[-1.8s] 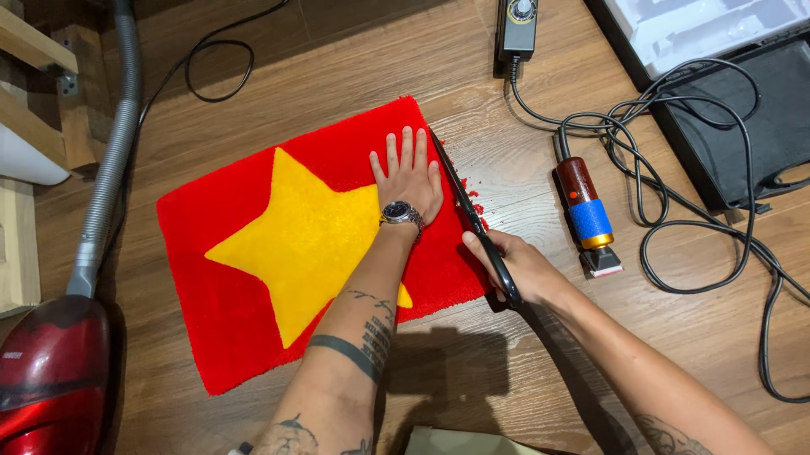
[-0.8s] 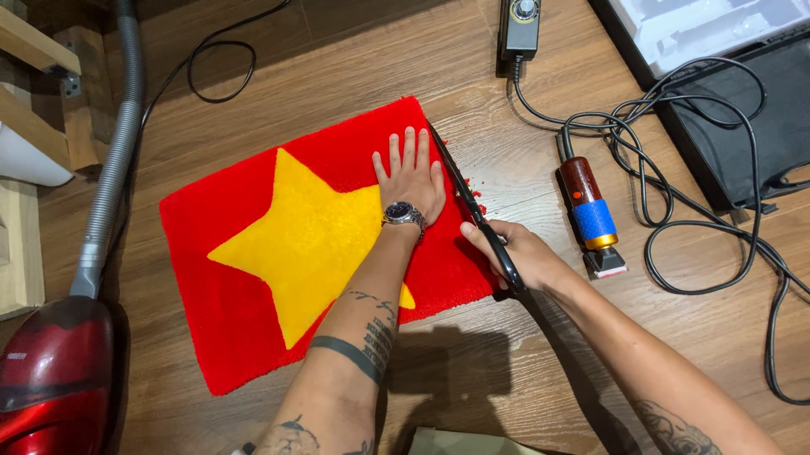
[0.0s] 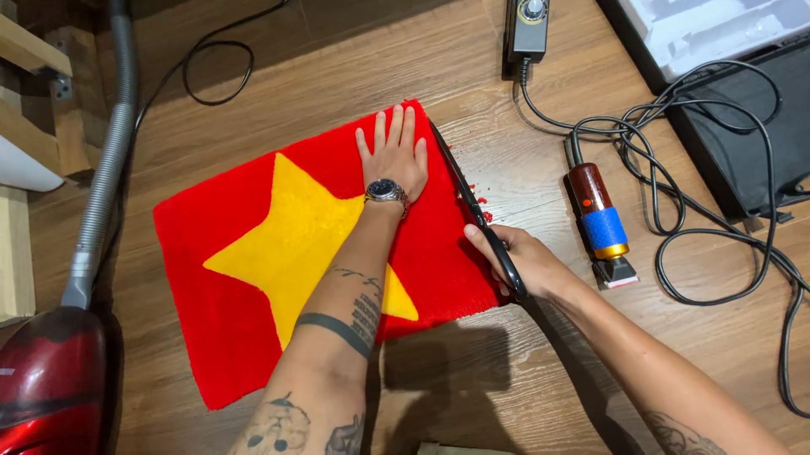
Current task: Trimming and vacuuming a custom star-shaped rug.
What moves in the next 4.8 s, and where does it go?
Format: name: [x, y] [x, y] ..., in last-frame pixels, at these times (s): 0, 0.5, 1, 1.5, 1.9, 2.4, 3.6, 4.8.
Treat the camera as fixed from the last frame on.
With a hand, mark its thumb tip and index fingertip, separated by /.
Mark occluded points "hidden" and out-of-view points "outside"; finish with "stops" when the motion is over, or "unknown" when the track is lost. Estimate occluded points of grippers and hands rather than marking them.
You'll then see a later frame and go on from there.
large black scissors: [478, 216] [474, 213] [469, 202] [490, 190] [571, 264] [574, 332] [581, 381] [556, 387]
left hand: [422, 142]/[407, 107] [421, 142]/[408, 109] [422, 143]/[408, 111] [423, 145]/[407, 110] [431, 153]/[415, 125] [461, 264]/[447, 218] [478, 262]/[458, 217] [469, 253]/[456, 212]
right hand: [468, 228]/[470, 254] [463, 222]/[464, 245] [457, 213]/[464, 240] [487, 206]/[491, 245] [566, 296]/[569, 315] [578, 369]/[570, 382] [610, 417]/[586, 436] [569, 422]/[561, 438]

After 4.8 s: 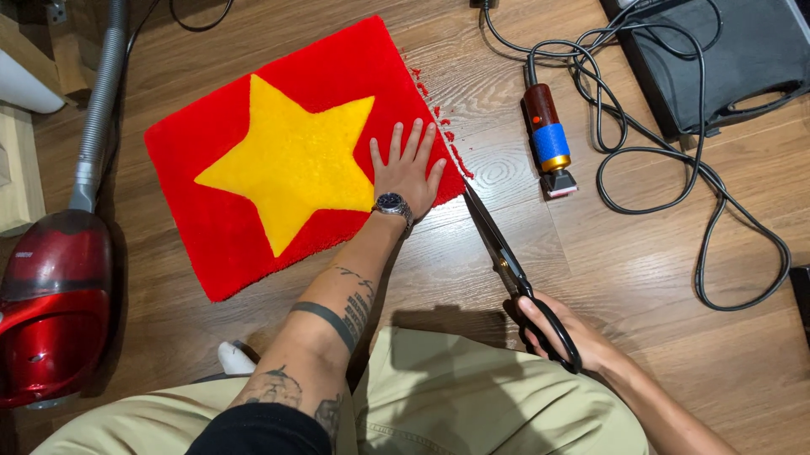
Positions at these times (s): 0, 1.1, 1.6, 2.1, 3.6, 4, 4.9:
large black scissors: [514, 274] [516, 267] [511, 259] [508, 255] [503, 232] [501, 227] [491, 202]
right hand: [522, 298]/[517, 318] [520, 294]/[524, 319] [509, 284]/[506, 306] [504, 283]/[503, 301] [501, 261]/[504, 281] [499, 257]/[504, 280] [486, 232]/[496, 255]

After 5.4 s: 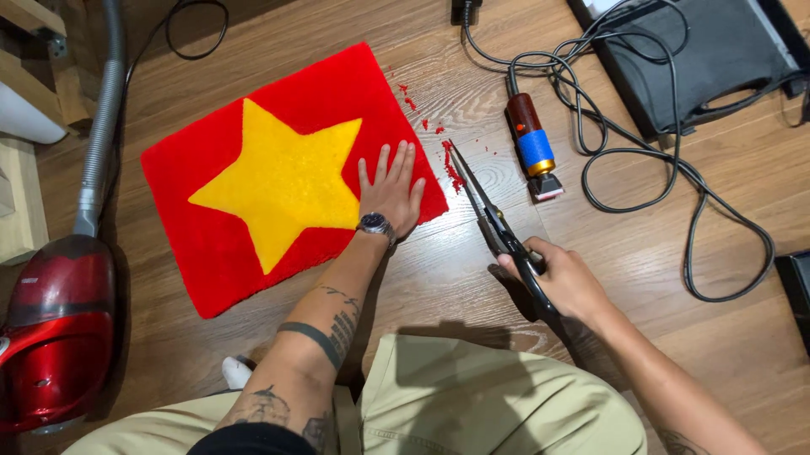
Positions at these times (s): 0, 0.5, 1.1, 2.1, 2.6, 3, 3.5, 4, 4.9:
red rug with yellow star: [290, 178] [289, 210] [289, 200] stops
large black scissors: [502, 230] [539, 262] [513, 230] stops
corded red electric trimmer with blue tape: [533, 145] [533, 145] [533, 145] [461, 73] [451, 82] [445, 92] [440, 97] [443, 107] [442, 111]
left hand: [422, 181]/[409, 145] [419, 236]/[413, 197] [416, 171]/[400, 133] [410, 169]/[396, 134] stops
right hand: [503, 260]/[521, 262] [553, 281]/[573, 269] [549, 202]/[578, 180] [479, 38]/[462, 69] [448, 66]/[451, 81] [437, 93]/[441, 92] [432, 100]/[438, 99] [436, 113]/[440, 110] [435, 118]/[440, 116]

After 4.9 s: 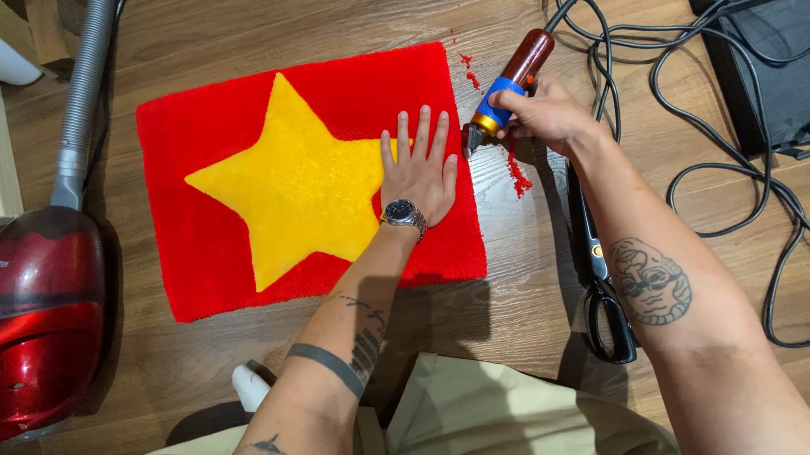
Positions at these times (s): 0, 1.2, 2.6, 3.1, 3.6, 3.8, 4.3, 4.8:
corded red electric trimmer with blue tape: [505, 94] [506, 101] [508, 122] [510, 134] [518, 104] [512, 101] [509, 122] [512, 145]
right hand: [494, 100]/[497, 97] [493, 107]/[495, 105] [494, 127]/[500, 121] [496, 142]/[498, 141] [504, 110]/[509, 108] [497, 108]/[505, 101] [494, 129]/[504, 121] [498, 153]/[500, 152]

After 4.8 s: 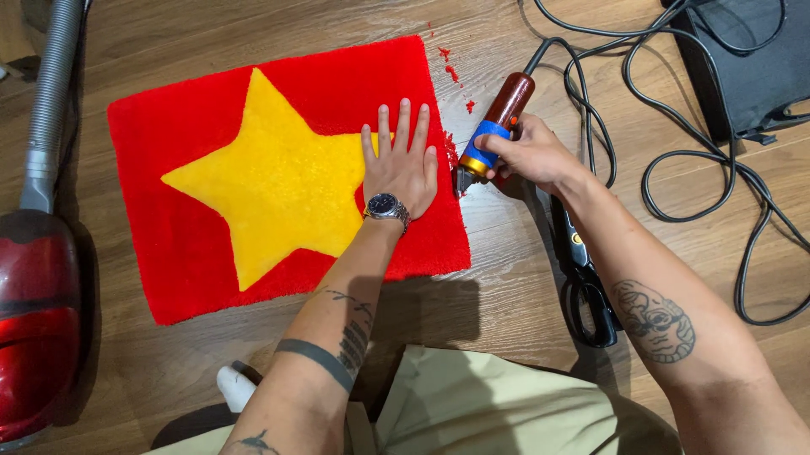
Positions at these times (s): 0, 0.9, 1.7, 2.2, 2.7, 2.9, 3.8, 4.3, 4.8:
corded red electric trimmer with blue tape: [492, 134] [496, 128] [503, 123] [494, 137] [495, 155] [495, 161] [505, 152] [501, 168] [503, 164]
left hand: [432, 150]/[422, 106] [432, 149]/[423, 105] [433, 149]/[424, 104] [432, 149]/[423, 104] [431, 149]/[422, 105] [431, 149]/[422, 105] [445, 229]/[441, 184] stops
right hand: [479, 143]/[481, 142] [482, 135]/[489, 132] [487, 135]/[494, 129] [479, 145]/[486, 140] [483, 166]/[485, 156] [483, 170]/[488, 159] [489, 159]/[496, 153] [485, 178]/[491, 171] [485, 176]/[492, 167]

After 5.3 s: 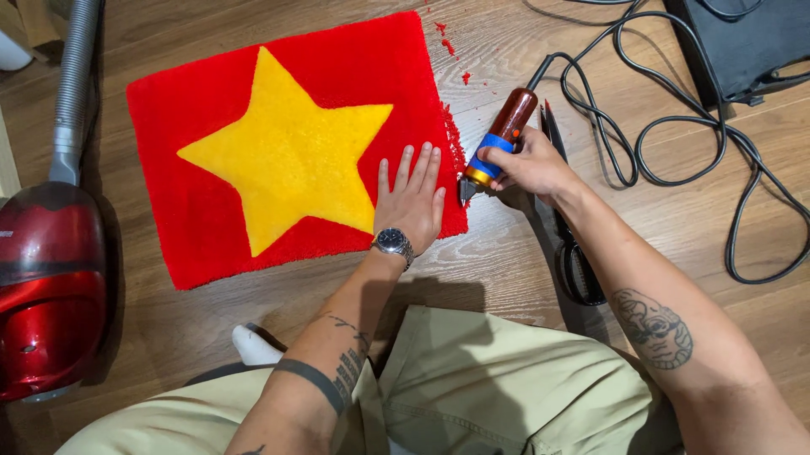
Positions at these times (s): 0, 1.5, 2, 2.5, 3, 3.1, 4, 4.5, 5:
corded red electric trimmer with blue tape: [497, 144] [506, 142] [498, 163] [502, 144] [497, 152] [498, 155] [527, 118] [507, 39] [482, 6]
left hand: [441, 192]/[434, 150] [440, 191]/[434, 149] [439, 190]/[434, 149] [440, 191]/[433, 149] [439, 190]/[433, 148] [439, 190]/[432, 149] [441, 186]/[432, 143] [438, 151]/[427, 106] [432, 143]/[422, 98]
right hand: [482, 153]/[488, 145] [488, 151]/[494, 142] [485, 170]/[490, 159] [487, 150]/[493, 141] [482, 161]/[488, 153] [482, 163]/[489, 154] [511, 124]/[518, 116] [490, 33]/[506, 32] outside

